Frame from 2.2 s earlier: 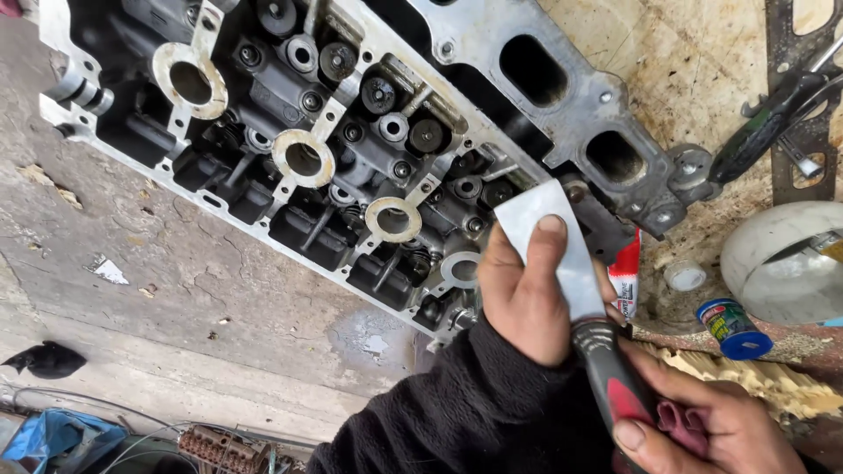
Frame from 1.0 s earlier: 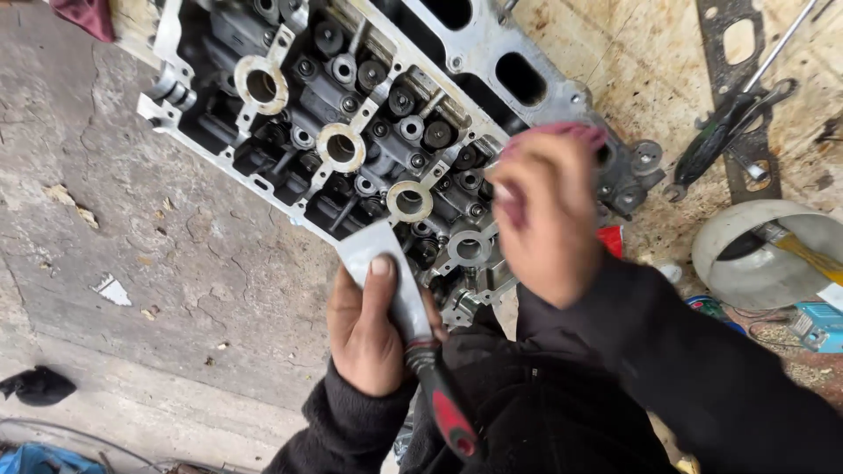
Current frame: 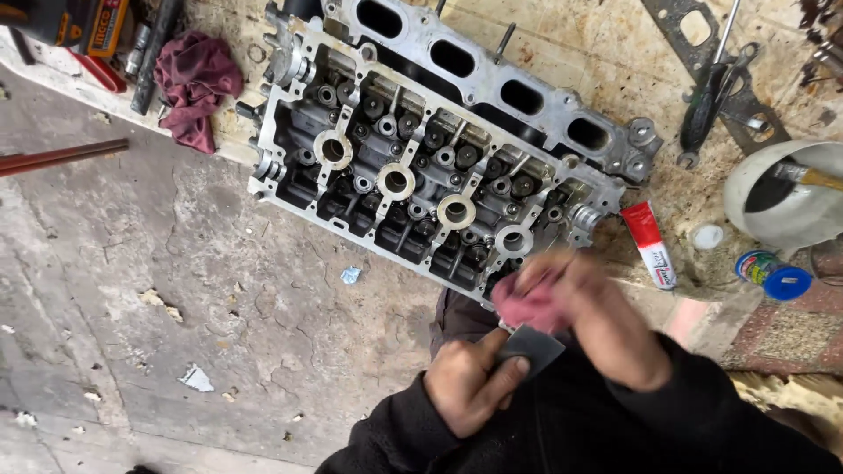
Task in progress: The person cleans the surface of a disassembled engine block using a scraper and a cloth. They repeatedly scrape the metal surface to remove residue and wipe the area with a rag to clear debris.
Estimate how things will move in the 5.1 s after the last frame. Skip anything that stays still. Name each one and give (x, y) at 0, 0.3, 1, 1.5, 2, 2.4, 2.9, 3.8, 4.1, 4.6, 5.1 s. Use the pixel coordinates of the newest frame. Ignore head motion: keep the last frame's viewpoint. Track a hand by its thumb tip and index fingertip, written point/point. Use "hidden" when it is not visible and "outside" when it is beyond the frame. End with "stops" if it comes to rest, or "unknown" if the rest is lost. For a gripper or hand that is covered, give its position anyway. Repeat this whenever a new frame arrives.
metal scraper with red and black handle: (511, 369) (466, 410) (299, 388) (365, 270) (427, 209) (439, 198) (434, 196) (435, 199) stops
maroon cloth rag: (531, 300) (569, 358) (558, 174) (397, 293) (450, 230) (456, 225) stops
left hand: (518, 362)/(504, 366) (481, 387)/(473, 382) (310, 348)/(318, 337) (386, 255)/(395, 188) (439, 190)/(459, 137) (458, 172)/(478, 124) (450, 167)/(469, 124) (454, 164)/(468, 127) (451, 173)/(468, 133) (456, 167)/(479, 128) (459, 169)/(481, 132)
right hand: (603, 253)/(557, 259) (554, 351)/(544, 334) (542, 209)/(524, 192) (413, 244)/(404, 255) (473, 177)/(460, 190) (479, 173)/(464, 182) (475, 166)/(461, 176) (476, 162)/(463, 163) (479, 165)/(468, 163) stops

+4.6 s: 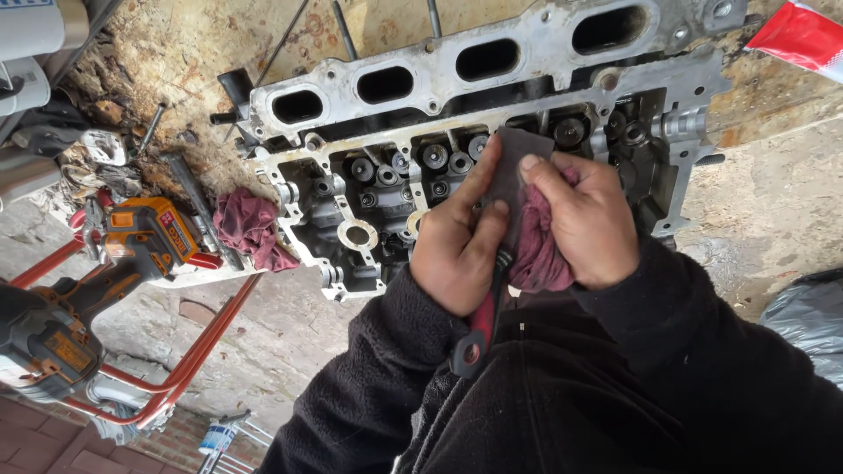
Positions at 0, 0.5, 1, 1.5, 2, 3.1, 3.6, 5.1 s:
metal scraper with red and black handle: (503, 250) (503, 246) (503, 243) (501, 250) (499, 243) (469, 264) (506, 311) (582, 165)
maroon cloth rag: (540, 242) (541, 239) (540, 239) (541, 241) (539, 229) (542, 260) (600, 420) (740, 130)
left hand: (496, 207)/(495, 137) (502, 204)/(501, 134) (502, 204)/(501, 134) (492, 214)/(486, 148) (486, 207)/(475, 144) (452, 224)/(426, 160) (472, 276)/(481, 255) (454, 147)/(500, 147)
right hand: (530, 163)/(514, 171) (536, 159)/(519, 163) (539, 155)/(524, 176) (529, 157)/(516, 172) (515, 148)/(503, 169) (532, 180)/(520, 195) (544, 393)/(552, 336) (711, 220)/(670, 161)

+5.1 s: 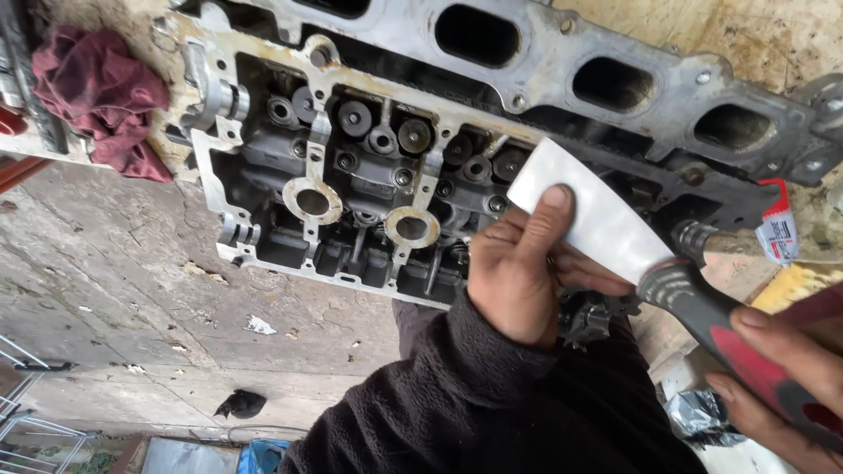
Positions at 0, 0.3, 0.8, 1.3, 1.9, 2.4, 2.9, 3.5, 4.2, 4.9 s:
metal scraper with red and black handle: (663, 279) (656, 276) (644, 269) (625, 266) (622, 256) (609, 247) (573, 232) (621, 255) (633, 254) (654, 266)
maroon cloth rag: (810, 323) (809, 306) (807, 305) (804, 293) (795, 280) (791, 268) (761, 230) (801, 273) (815, 273) (821, 289)
left hand: (547, 186)/(589, 212) (541, 188)/(577, 211) (527, 181)/(566, 206) (527, 180)/(559, 203) (513, 171)/(555, 193) (479, 165)/(530, 179) (463, 165)/(502, 168) (507, 174)/(549, 188) (521, 170)/(562, 181) (531, 175)/(573, 191)
right hand: (717, 369)/(738, 316) (707, 369)/(730, 315) (698, 371)/(718, 315) (693, 350)/(711, 283) (685, 342)/(702, 283) (687, 343)/(697, 284) (655, 325)/(667, 261) (690, 338)/(706, 280) (700, 354)/(726, 294) (707, 350)/(738, 295)

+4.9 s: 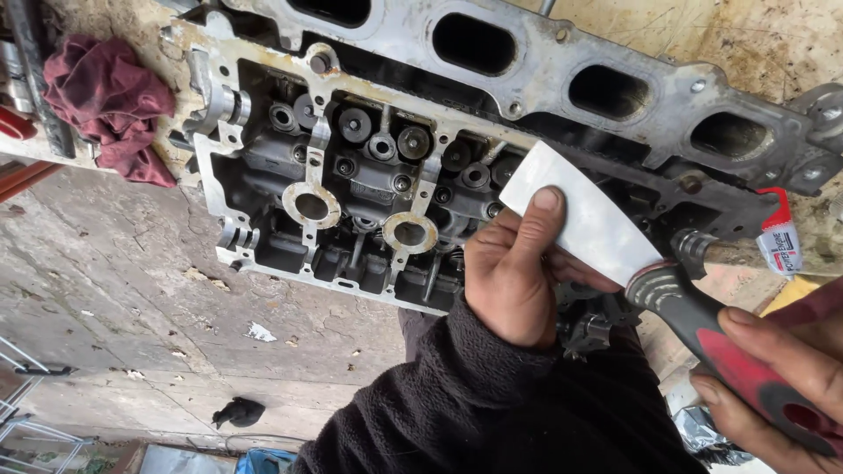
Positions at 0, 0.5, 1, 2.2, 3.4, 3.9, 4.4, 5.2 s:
metal scraper with red and black handle: (652, 282) (640, 280) (623, 277) (647, 282) (673, 270) (649, 272) (628, 270) (624, 266)
maroon cloth rag: (810, 309) (807, 308) (801, 296) (830, 306) (820, 291) (804, 286) stops
left hand: (536, 191)/(576, 207) (526, 189)/(566, 198) (522, 196)/(566, 216) (537, 189)/(564, 195) (557, 185)/(592, 197) (538, 188)/(579, 196) (533, 189)/(563, 200) (523, 184)/(556, 190)
right hand: (702, 366)/(731, 312) (689, 377)/(713, 315) (688, 380)/(709, 314) (699, 382)/(728, 314) (717, 369)/(743, 302) (712, 371)/(740, 302) (695, 363)/(720, 290) (679, 356)/(704, 282)

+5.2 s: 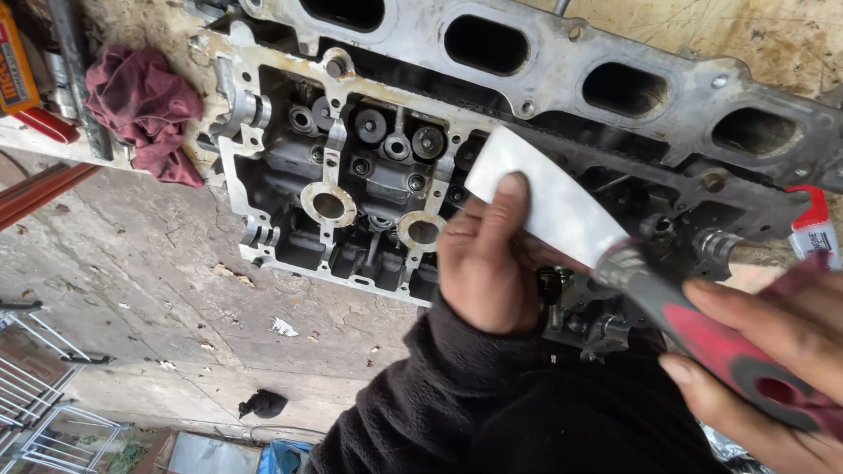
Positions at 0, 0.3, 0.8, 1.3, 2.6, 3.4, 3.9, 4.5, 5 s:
metal scraper with red and black handle: (618, 263) (624, 264) (692, 292) (696, 291) (688, 288) (629, 237) (572, 203) (534, 201) (532, 204)
maroon cloth rag: (801, 279) (811, 281) (839, 328) outside outside (827, 250) (770, 207) (733, 213) (719, 212)
left hand: (513, 183)/(548, 188) (523, 182)/(547, 190) (572, 202)/(609, 221) (592, 200)/(628, 227) (575, 210)/(603, 226) (506, 162)/(562, 176) (433, 119)/(482, 132) (402, 108)/(442, 126) (400, 110)/(445, 155)
right hand: (678, 353)/(701, 278) (683, 358)/(708, 286) (719, 378)/(748, 308) (743, 388)/(777, 322) (746, 384)/(775, 315) (701, 345)/(730, 260) (651, 309)/(670, 220) (624, 307)/(638, 223) (611, 321)/(613, 222)

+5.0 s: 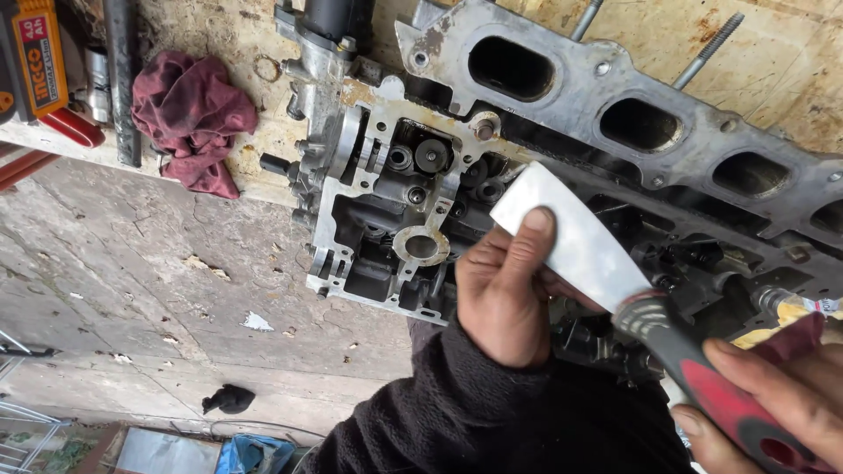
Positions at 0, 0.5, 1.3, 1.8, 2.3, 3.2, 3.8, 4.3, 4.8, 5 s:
metal scraper with red and black handle: (640, 309) (642, 317) (651, 301) (635, 296) (618, 280) (647, 297) (647, 290) (635, 371) (642, 285) (636, 273)
maroon cloth rag: (793, 342) (788, 350) (807, 334) (794, 328) (785, 307) (812, 329) (797, 324) outside (700, 400) (698, 382)
left hand: (538, 213)/(568, 255) (535, 215)/(565, 238) (533, 207)/(569, 214) (515, 203)/(549, 210) (496, 188)/(536, 198) (526, 205)/(562, 213) (528, 201)/(560, 206) (532, 309)/(563, 225) (546, 196)/(575, 199) (536, 180)/(566, 184)
right hand: (677, 403)/(704, 334) (682, 410)/(716, 344) (686, 401)/(722, 342) (672, 387)/(708, 319) (686, 390)/(718, 316) (690, 400)/(721, 336) (692, 391)/(724, 326) (768, 456)/(713, 379) (720, 380)/(743, 312) (715, 362)/(732, 301)

